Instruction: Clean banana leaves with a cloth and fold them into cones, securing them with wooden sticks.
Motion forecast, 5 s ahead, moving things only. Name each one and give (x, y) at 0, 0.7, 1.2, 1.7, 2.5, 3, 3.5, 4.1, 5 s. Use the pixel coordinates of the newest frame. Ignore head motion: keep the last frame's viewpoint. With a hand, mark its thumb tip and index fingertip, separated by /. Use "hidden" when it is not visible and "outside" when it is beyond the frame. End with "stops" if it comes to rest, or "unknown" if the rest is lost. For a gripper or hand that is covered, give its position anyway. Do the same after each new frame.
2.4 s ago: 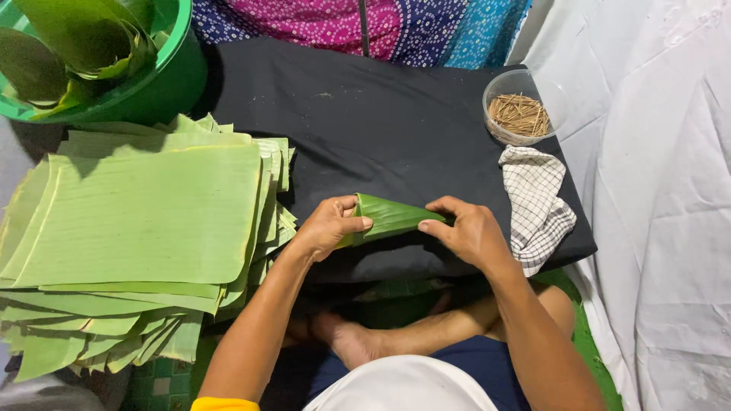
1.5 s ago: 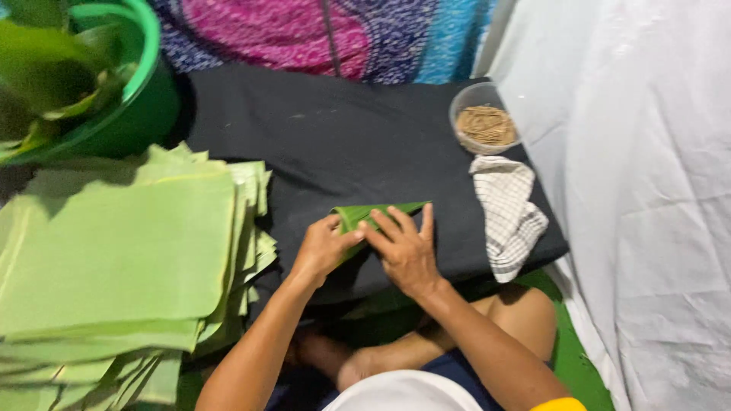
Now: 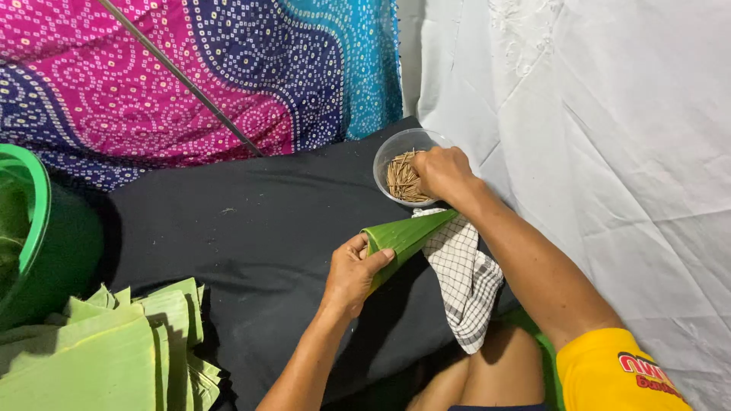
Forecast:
rolled banana leaf cone: (402, 237) (407, 240) (407, 243) (397, 241) (390, 254) (392, 256) (375, 255) (318, 297) (305, 314)
thin wooden stick: hidden hidden hidden hidden hidden hidden hidden (321, 321) (307, 343)
left hand: (392, 251)/(392, 237) (395, 255)/(396, 241) (394, 258)/(394, 244) (385, 257)/(386, 245) (377, 271)/(378, 256) (380, 273)/(382, 257) (365, 274)/(366, 257) (309, 327)/(308, 305) (298, 343)/(297, 328)
right hand: (422, 185)/(421, 172) (428, 170)/(420, 169) (428, 170)/(418, 166) (419, 157)/(415, 152) (430, 177)/(423, 176) (415, 186)/(416, 178) (424, 165)/(418, 159) (330, 331)/(329, 320) (316, 350)/(315, 339)

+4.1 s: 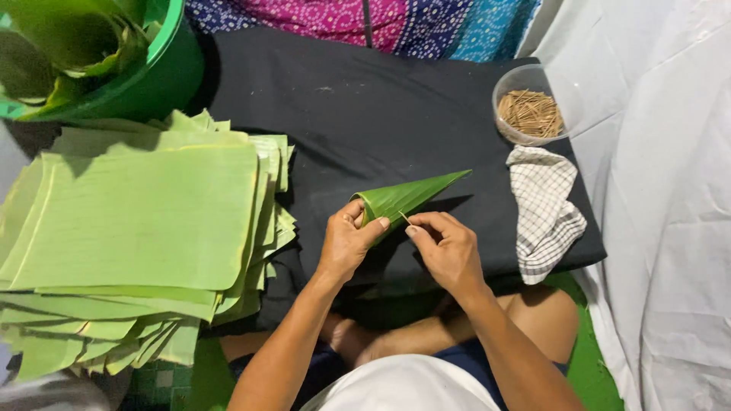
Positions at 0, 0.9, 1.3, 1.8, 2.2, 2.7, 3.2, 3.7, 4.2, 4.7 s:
rolled banana leaf cone: (401, 199) (387, 209) (382, 212) (392, 210) (395, 208) (398, 212) (397, 210) (390, 199) (375, 209) (380, 210)
thin wooden stick: (404, 217) (384, 233) (389, 236) (388, 236) (389, 235) (392, 236) (388, 229) (387, 215) (381, 207) hidden
left hand: (386, 222)/(387, 204) (374, 231)/(374, 219) (376, 241)/(375, 233) (381, 237)/(377, 228) (365, 223)/(372, 213) (375, 227)/(379, 218) (383, 231)/(382, 215) (363, 204)/(342, 177) (371, 203)/(373, 188) (378, 225)/(368, 179)
right hand: (411, 228)/(411, 219) (391, 241)/(392, 232) (395, 243)/(396, 237) (395, 241)/(395, 234) (398, 245)/(394, 236) (403, 245)/(398, 238) (400, 242)/(403, 235) (405, 240)/(408, 211) (391, 247)/(387, 227) (408, 229)/(403, 195)

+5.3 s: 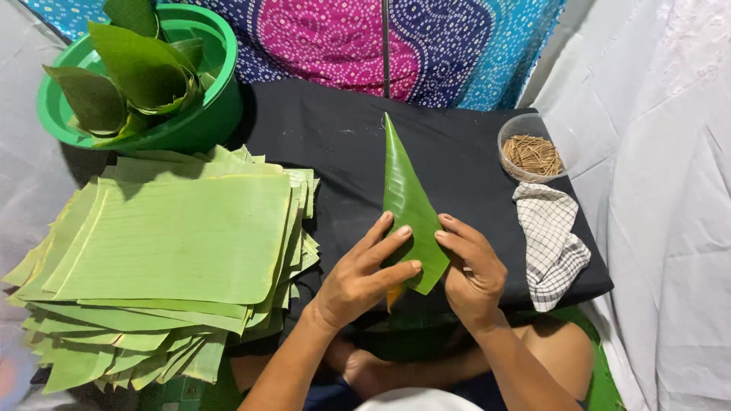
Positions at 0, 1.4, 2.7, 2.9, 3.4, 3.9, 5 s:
rolled banana leaf cone: (408, 213) (417, 227) (421, 260) (420, 261) (411, 252) (399, 226) (432, 209)
thin wooden stick: hidden hidden (388, 275) (385, 276) (378, 274) (386, 248) (431, 216)
left hand: (402, 271)/(415, 262) (399, 253)/(411, 223) (409, 310)/(421, 271) (403, 311)/(413, 285) (402, 305)/(413, 275) (414, 263)/(404, 231) (387, 276)/(389, 251)
right hand: (444, 248)/(440, 235) (427, 252)/(440, 221) (426, 231)/(412, 222) (431, 226)/(420, 212) (443, 206)/(429, 196) (422, 232)/(419, 200) (457, 211)/(458, 184)

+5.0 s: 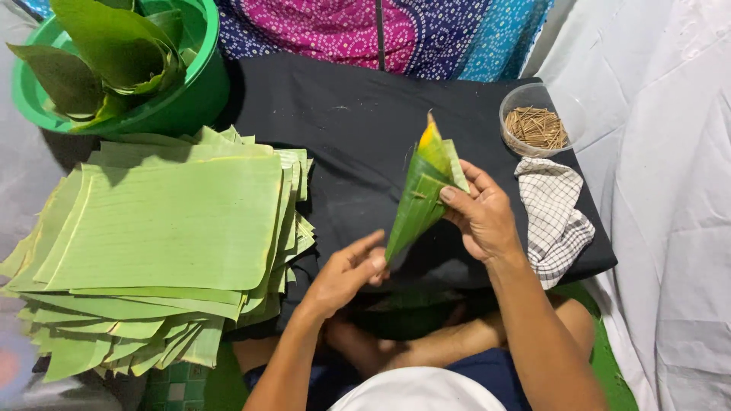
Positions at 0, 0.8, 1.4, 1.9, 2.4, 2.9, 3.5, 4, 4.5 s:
rolled banana leaf cone: (424, 190) (396, 241) (384, 222) (356, 222) (254, 182) outside outside (6, 67) (27, 84)
left hand: (380, 259)/(382, 234) (388, 230)/(385, 191) (376, 246)/(360, 195) (353, 249)/(326, 204) (246, 220)/(209, 166) outside outside (5, 80)/outside (14, 133)/(15, 132)
right hand: (449, 191)/(451, 163) (420, 240)/(419, 195) (399, 244)/(398, 205) (378, 240)/(373, 206) (292, 196)/(277, 156) (89, 126)/(56, 77) outside (88, 91)/(63, 56) (171, 162)/(170, 143)

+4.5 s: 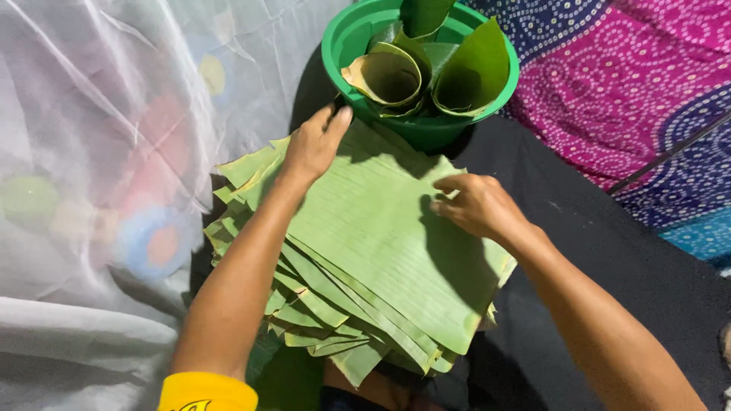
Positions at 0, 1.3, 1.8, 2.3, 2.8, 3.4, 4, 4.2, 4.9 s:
flat rectangular banana leaf: (386, 234) (399, 248) (402, 249) (535, 323) (596, 367) (591, 369) (606, 378) (600, 376) (578, 361)
white checkered cloth: outside outside outside outside outside outside (538, 354) (559, 352) (680, 388)
left hand: (346, 113)/(332, 105) (314, 187)/(305, 179) (316, 197)/(309, 191) (451, 268)/(448, 248) (507, 313)/(505, 292) (503, 310)/(509, 298) (488, 288)/(503, 297) (503, 316)/(504, 302) (499, 317)/(499, 299)
right hand: (435, 205)/(438, 185) (495, 289)/(498, 278) (506, 290)/(506, 285) (649, 384)/(650, 377) outside outside (500, 331)/(511, 301) (525, 324)/(537, 296) (639, 352)/(662, 333)

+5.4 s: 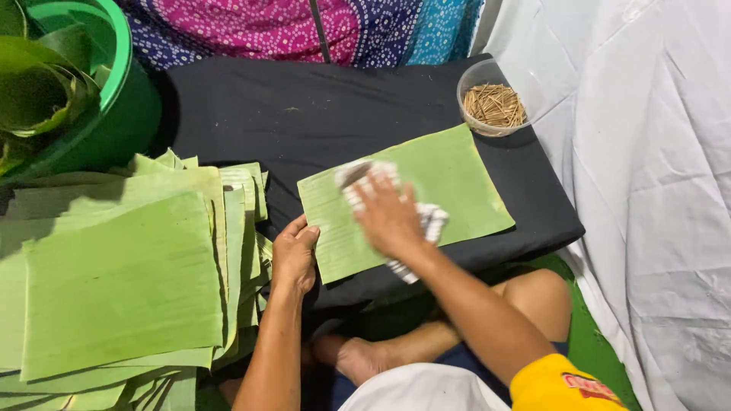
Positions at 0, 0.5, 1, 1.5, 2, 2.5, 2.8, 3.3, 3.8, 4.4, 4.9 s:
flat rectangular banana leaf: (405, 201) (399, 210) (391, 205) (390, 201) (350, 171) (392, 205) (385, 203) (405, 196) (385, 208) (400, 196) (383, 209)
white checkered cloth: (392, 217) (465, 199) (416, 186) (464, 184) (498, 178) (512, 180) (504, 173) (355, 242) (452, 190) (341, 235) (442, 153)
left hand: (317, 228)/(317, 213) (318, 229)/(319, 214) (317, 229)/(316, 215) (312, 223)/(314, 211) (254, 186)/(261, 162) (323, 272)/(329, 243) (314, 256)/(286, 239) (327, 256)/(322, 250) (322, 252)/(311, 231) (325, 254)/(324, 242) (323, 254)/(316, 236)
right hand: (356, 213)/(357, 182) (453, 188)/(453, 173) (386, 176)/(390, 149) (443, 171)/(437, 154) (506, 163)/(497, 150) (525, 168)/(523, 153) (506, 172)/(513, 151) (329, 248)/(320, 225) (417, 186)/(423, 153) (312, 243)/(302, 220) (406, 145)/(412, 121)

